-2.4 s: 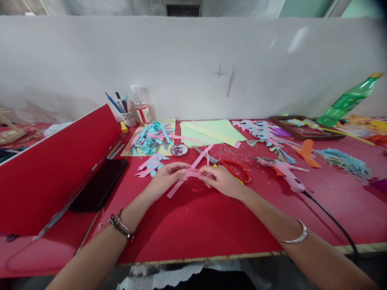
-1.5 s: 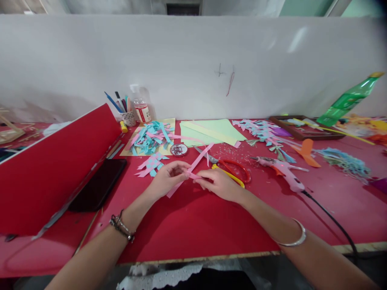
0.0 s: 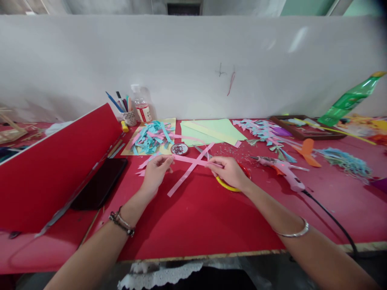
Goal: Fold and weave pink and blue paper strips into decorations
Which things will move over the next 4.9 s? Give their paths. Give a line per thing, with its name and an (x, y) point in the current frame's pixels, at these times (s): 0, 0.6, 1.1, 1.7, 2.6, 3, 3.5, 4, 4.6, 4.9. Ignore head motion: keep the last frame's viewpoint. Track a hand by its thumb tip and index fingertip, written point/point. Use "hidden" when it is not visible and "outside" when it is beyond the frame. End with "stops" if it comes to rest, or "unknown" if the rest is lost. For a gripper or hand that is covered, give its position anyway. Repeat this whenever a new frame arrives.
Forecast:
pink paper strip: (191, 160) (189, 154) (192, 154) (193, 155) (195, 169) (201, 199) stops
pink paper strip: (208, 156) (208, 156) (208, 156) (208, 156) (208, 156) (208, 156) (205, 151) (210, 150) (202, 174) (206, 160)
left hand: (174, 158)/(173, 163) (168, 156)/(168, 161) (168, 155)/(168, 161) (167, 154)/(167, 159) (191, 179)/(198, 178) (194, 185)/(194, 189) (187, 175)/(190, 179) (184, 172)/(185, 179) (193, 185)/(197, 180) (186, 171)/(185, 176)
right hand: (208, 165)/(209, 171) (216, 154)/(213, 155) (217, 154)/(218, 161) (217, 155)/(220, 164) (210, 162)/(211, 169) (208, 166)/(204, 158) (213, 165)/(208, 162) (219, 157)/(212, 158) (211, 174)/(206, 176) (227, 156)/(228, 156)

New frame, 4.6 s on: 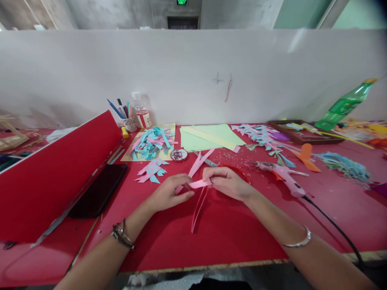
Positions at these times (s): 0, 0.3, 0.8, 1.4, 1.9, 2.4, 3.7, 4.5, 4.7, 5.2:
pink paper strip: (198, 184) (202, 170) (209, 180) (211, 200) (187, 187) (191, 187) (191, 184) stops
left hand: (192, 192)/(196, 186) (186, 177)/(184, 182) (185, 180)/(185, 186) (190, 186)/(187, 192) (182, 173)/(185, 193) (187, 183)/(185, 187) (190, 183)/(190, 185) (190, 182)/(188, 183) (188, 179)/(185, 182) (191, 180)/(185, 178)
right hand: (210, 181)/(205, 183) (226, 162)/(226, 162) (212, 184)/(201, 172) (203, 186)/(207, 195) (204, 181)/(208, 182) (207, 175)/(206, 171) (199, 186)/(194, 184) (197, 185)/(194, 184) (198, 183)/(198, 187) (197, 184)/(198, 188)

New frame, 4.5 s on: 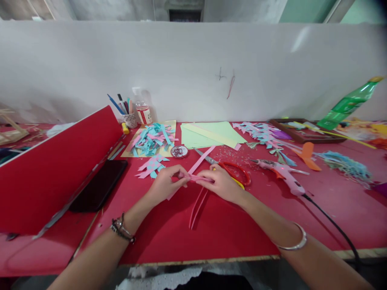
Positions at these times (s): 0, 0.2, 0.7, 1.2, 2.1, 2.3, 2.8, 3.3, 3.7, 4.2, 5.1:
pink paper strip: (195, 178) (193, 177) (193, 177) (195, 176) (194, 171) (194, 166) (193, 160) (195, 160) (199, 152) (191, 183) (193, 197)
left hand: (190, 178)/(188, 179) (188, 175)/(185, 178) (191, 177)/(185, 174) (190, 175)/(187, 179) (184, 170)/(182, 175) (179, 166)/(178, 170) (172, 160)/(171, 164) (172, 160)/(171, 165) (168, 159)/(169, 167) (183, 184)/(183, 175) (180, 175)/(180, 178)
right hand: (197, 181)/(194, 180) (198, 180)/(198, 184) (197, 180)/(198, 185) (198, 180)/(201, 183) (204, 176)/(206, 180) (210, 169)/(211, 174) (216, 158)/(217, 165) (218, 157)/(220, 166) (222, 154)/(223, 164) (214, 170)/(218, 178) (209, 169)/(206, 171)

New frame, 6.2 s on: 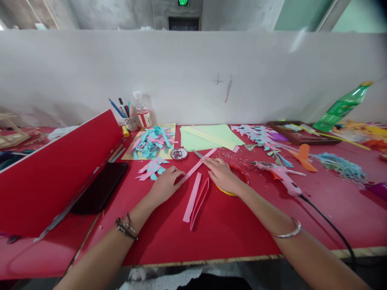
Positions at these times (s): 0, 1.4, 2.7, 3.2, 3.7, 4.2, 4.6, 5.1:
black smartphone: (100, 188) (116, 191) (111, 200) (106, 195) stops
left hand: (185, 178)/(185, 177) (123, 192)/(107, 180) (130, 174)/(122, 167) (190, 178)/(191, 166) (190, 182)/(193, 181) (190, 181)/(188, 188) (186, 178)/(185, 180) (192, 187)/(193, 187)
right hand: (211, 171)/(200, 160) (209, 168)/(206, 167) (209, 167)/(207, 168) (205, 173)/(200, 173) (206, 177)/(200, 178) (202, 177)/(201, 177) (208, 168)/(209, 167) (198, 185)/(197, 184)

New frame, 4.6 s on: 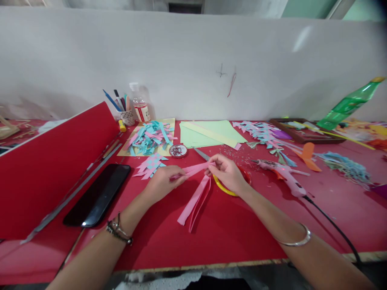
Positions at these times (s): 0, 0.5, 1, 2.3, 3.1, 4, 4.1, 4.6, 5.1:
pink paper strip: (195, 169) (196, 176) (196, 176) (193, 178) (196, 175) (195, 173) (195, 173) (193, 167) (194, 157)
left hand: (186, 177)/(184, 179) (192, 186)/(193, 186) (190, 181)/(190, 182) (189, 180)/(190, 173) (191, 175)/(189, 171) (188, 172)/(187, 177) (188, 172)/(186, 177) (181, 166)/(179, 173) (171, 158)/(170, 165)
right hand: (209, 167)/(210, 166) (198, 184)/(197, 184) (206, 177)/(208, 181) (201, 179)/(198, 181) (200, 181)/(202, 180) (203, 176)/(203, 180) (203, 175)/(203, 180) (206, 170)/(205, 174) (217, 157)/(217, 161)

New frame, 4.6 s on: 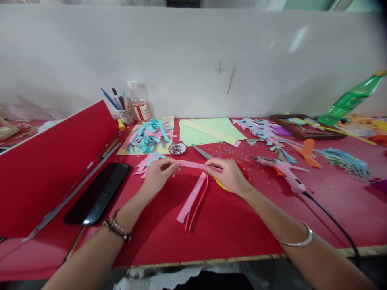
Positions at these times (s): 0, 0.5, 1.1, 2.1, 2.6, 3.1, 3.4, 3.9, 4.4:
pink paper strip: (197, 204) (197, 204) (197, 204) (197, 204) (197, 204) (197, 204) (197, 204) (194, 193) (196, 161)
pink paper strip: (192, 198) (192, 198) (192, 198) (192, 198) (192, 198) (192, 198) (192, 198) (190, 195) (189, 169)
pink paper strip: (192, 164) (193, 154) (193, 153) (189, 165) (190, 165) (190, 165) (187, 171) (190, 175) (191, 158)
wide light blue paper strip: hidden hidden hidden hidden (206, 125) (205, 116) (201, 114) (214, 115) (256, 155)
wide yellow paper strip: (209, 131) (209, 131) (209, 131) (209, 131) (203, 129) (202, 116) (206, 109) stops
left hand: (180, 163)/(178, 171) (169, 156)/(169, 163) (166, 154)/(167, 162) (192, 190)/(193, 170) (190, 184)/(194, 170) (189, 182)/(194, 172) (187, 180)/(192, 170) (195, 192)/(191, 166) (189, 169)/(190, 153)
right hand: (205, 167)/(204, 171) (215, 154)/(216, 158) (220, 152)/(219, 157) (215, 136)/(216, 132) (222, 129)/(222, 128) (222, 124)/(219, 125) (218, 116)/(215, 118) (245, 131)/(243, 139) (275, 164)/(268, 167)

